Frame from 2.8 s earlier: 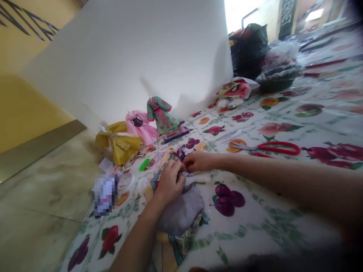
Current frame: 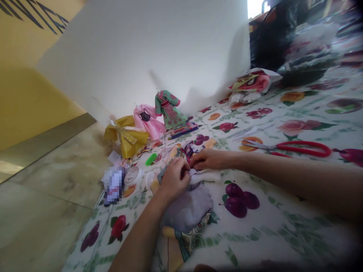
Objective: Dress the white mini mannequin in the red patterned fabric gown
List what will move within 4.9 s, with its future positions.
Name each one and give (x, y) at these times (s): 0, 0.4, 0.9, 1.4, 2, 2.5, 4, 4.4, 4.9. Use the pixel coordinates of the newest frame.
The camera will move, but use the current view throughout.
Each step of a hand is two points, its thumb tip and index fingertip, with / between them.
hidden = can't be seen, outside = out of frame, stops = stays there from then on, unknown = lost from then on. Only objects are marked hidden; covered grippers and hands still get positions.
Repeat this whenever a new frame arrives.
left hand: (185, 173)/(190, 171) (185, 173)/(189, 170) (185, 173)/(189, 170) (184, 172)/(189, 170) (191, 178)/(189, 174) (184, 172)/(185, 175) (187, 172)/(188, 174) (190, 177)/(190, 179) (187, 175)/(187, 177)
right hand: (195, 168)/(191, 171) (193, 168)/(193, 172) (194, 168)/(192, 172) (196, 167)/(194, 172) (198, 162)/(198, 166) (198, 164)/(199, 168) (189, 165)/(191, 167) (189, 170)/(193, 171) (190, 173)/(193, 176)

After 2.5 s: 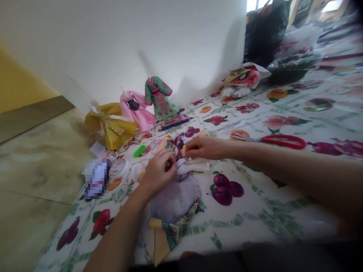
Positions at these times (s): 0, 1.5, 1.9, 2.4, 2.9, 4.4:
left hand: (174, 164)/(175, 166) (177, 164)/(177, 165) (180, 169)/(179, 171) (177, 166)/(177, 169) (177, 168)/(175, 170) (175, 164)/(175, 168)
right hand: (188, 156)/(189, 160) (180, 157)/(181, 158) (179, 161)/(183, 162) (180, 164)/(183, 167) (180, 168)/(182, 171) (177, 164)/(182, 169)

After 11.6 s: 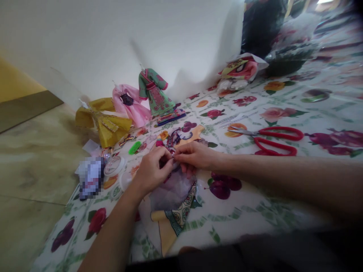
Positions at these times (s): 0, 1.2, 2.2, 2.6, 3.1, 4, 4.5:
left hand: (171, 161)/(171, 163) (170, 160)/(171, 162) (169, 161)/(171, 163) (170, 160)/(170, 162) (169, 160)/(170, 162) (166, 159)/(167, 162) (163, 158)/(163, 161)

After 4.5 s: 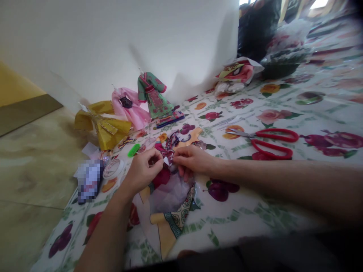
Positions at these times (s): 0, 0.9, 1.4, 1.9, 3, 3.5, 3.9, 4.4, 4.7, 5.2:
small white tape strip: (166, 161) (169, 160) (165, 161) (151, 154) (163, 157) (164, 158) (166, 155) (165, 152) (165, 155) (167, 151)
left hand: (162, 161)/(162, 164) (167, 163)/(168, 164) (161, 161)/(160, 164) (148, 154)/(146, 157) (161, 156)/(158, 160) (162, 157)/(159, 163) (163, 154)/(165, 154) (162, 153)/(161, 160) (164, 154)/(162, 161) (160, 153)/(159, 160)
right hand: (174, 161)/(176, 164) (172, 159)/(174, 164) (174, 162)/(177, 166) (173, 162)/(178, 165) (170, 167)/(166, 158) (171, 162)/(172, 162) (171, 156)/(173, 160) (173, 148)/(175, 153) (170, 152)/(173, 154) (174, 150)/(177, 152)

